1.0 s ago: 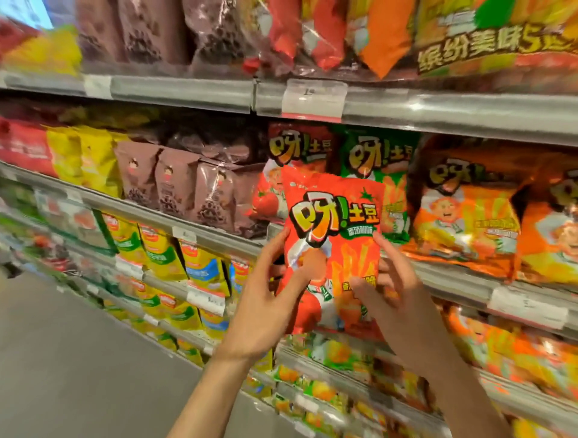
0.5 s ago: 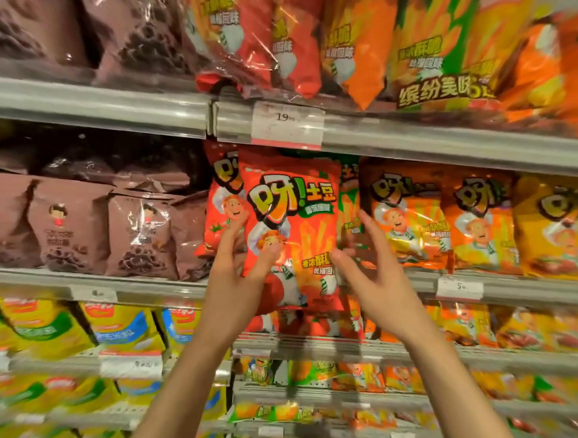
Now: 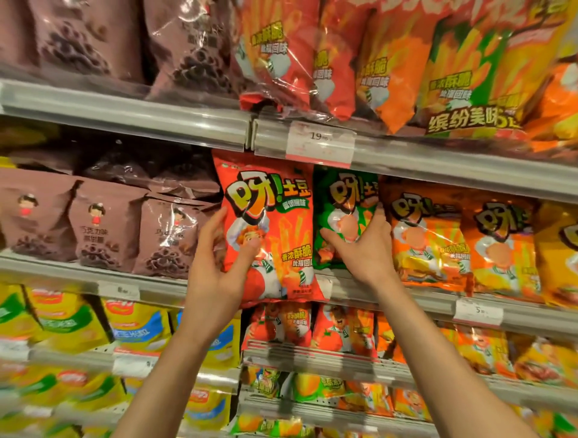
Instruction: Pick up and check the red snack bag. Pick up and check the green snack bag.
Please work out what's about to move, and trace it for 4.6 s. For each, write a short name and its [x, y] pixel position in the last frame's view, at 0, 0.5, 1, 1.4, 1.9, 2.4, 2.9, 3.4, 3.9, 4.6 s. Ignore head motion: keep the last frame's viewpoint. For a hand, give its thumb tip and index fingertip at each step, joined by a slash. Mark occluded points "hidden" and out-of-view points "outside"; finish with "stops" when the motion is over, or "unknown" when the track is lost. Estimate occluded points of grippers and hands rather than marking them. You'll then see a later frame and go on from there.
red potato snack bag: [268, 228] [257, 230] [323, 235] [351, 222] [354, 224] [355, 224] [344, 218] [344, 218] [344, 218] hidden
green potato snack bag: [346, 217] [344, 215] [449, 245] [479, 255] [486, 254] [486, 257] [423, 256] [372, 308] [507, 428] outside
left hand: [254, 242]/[232, 207] [241, 248]/[216, 211] [311, 234]/[286, 201] [346, 211]/[321, 187] [356, 226]/[343, 205] [352, 234]/[350, 210] [390, 249]/[384, 230] [356, 312]/[341, 281] [498, 430]/[456, 376] outside
right hand: [321, 229]/[380, 205] [325, 218]/[381, 191] [417, 257]/[498, 217] [445, 271]/[531, 232] [457, 270]/[540, 233] [461, 272]/[538, 235] [439, 266]/[474, 233] [403, 325]/[405, 310] outside outside

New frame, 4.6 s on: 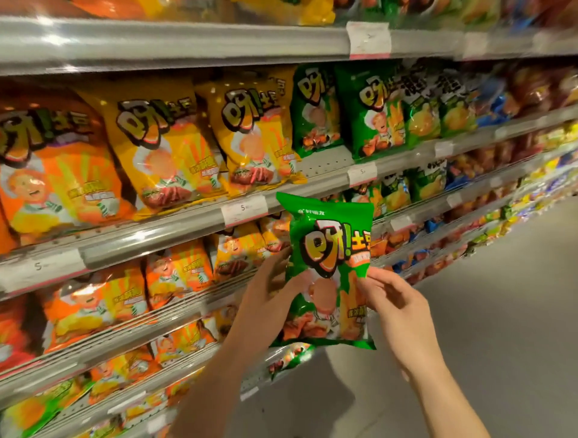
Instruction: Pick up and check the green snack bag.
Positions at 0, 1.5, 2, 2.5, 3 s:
green potato snack bag: [327, 273] [341, 119] [341, 119] stops
left hand: [314, 271]/[301, 245] [346, 109]/[319, 109] [348, 102]/[321, 85] [348, 108]/[328, 81] [348, 115]/[326, 89]
right hand: [361, 281]/[362, 269] [376, 118]/[397, 85] [377, 115]/[399, 85] [371, 114]/[382, 84] [386, 114]/[398, 87]

